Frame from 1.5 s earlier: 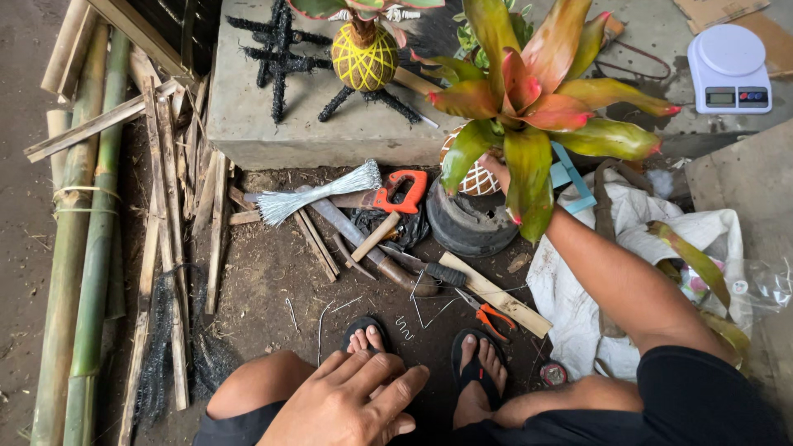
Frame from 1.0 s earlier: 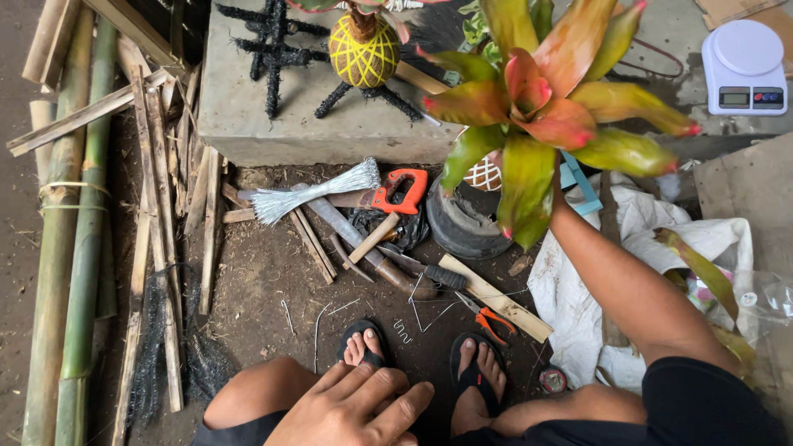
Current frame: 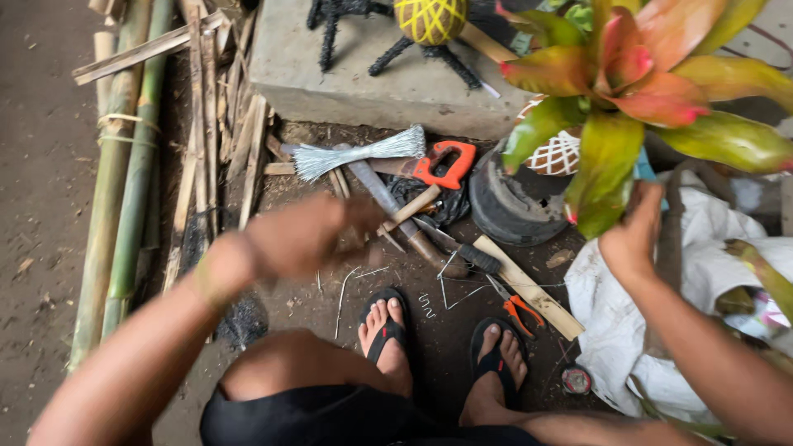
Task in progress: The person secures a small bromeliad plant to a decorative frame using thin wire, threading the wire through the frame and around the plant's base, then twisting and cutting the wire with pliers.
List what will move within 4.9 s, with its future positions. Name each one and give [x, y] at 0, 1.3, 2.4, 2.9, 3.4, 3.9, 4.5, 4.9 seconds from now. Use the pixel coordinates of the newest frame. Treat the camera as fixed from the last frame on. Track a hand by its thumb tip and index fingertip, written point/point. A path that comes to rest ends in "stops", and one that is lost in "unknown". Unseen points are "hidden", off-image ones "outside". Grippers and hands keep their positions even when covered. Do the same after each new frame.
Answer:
bundle of silver wires: [359, 152] [431, 261] [408, 322] [408, 322] [408, 322] [408, 322] [408, 322] [450, 298]
thin silver wire strand: hidden hidden hidden [659, 156] [589, 211] [455, 266] [417, 226] [417, 226]
left hand: [369, 251]/[396, 222] [435, 279]/[439, 258] [597, 249]/[601, 208] [708, 100]/[716, 53] [631, 69]/[623, 67] [493, 250]/[514, 232] [377, 280]/[401, 246] [440, 275]/[447, 243]
right hand: [601, 204]/[624, 182] [499, 269]/[496, 255] [774, 258]/[785, 252] [654, 178]/[671, 149] [571, 224]/[573, 220] [522, 307]/[517, 285] [512, 304]/[512, 286] [493, 274]/[490, 253]

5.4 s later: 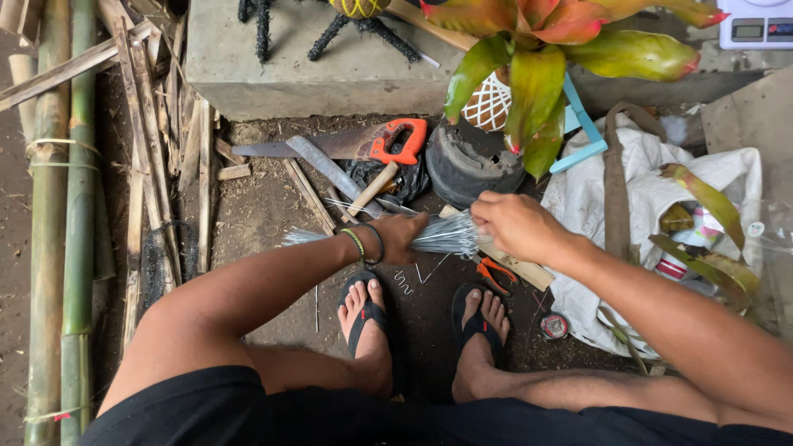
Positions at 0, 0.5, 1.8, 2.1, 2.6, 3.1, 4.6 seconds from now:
bundle of silver wires: [403, 237] [391, 277] stops
thin silver wire strand: hidden [502, 175] [593, 122] [595, 108] [576, 113] [539, 167] [552, 113]
left hand: [416, 257]/[422, 226] [389, 256]/[390, 236] [484, 145]/[483, 137] [471, 128]/[467, 120] [446, 119]/[442, 117] [503, 162]/[500, 160] [549, 97]/[566, 74]
right hand: [490, 225]/[489, 222] [635, 176]/[641, 165] [724, 99]/[727, 102] [750, 93]/[752, 97] [716, 105]/[711, 108] [555, 178]/[566, 145] [556, 145]/[550, 140]

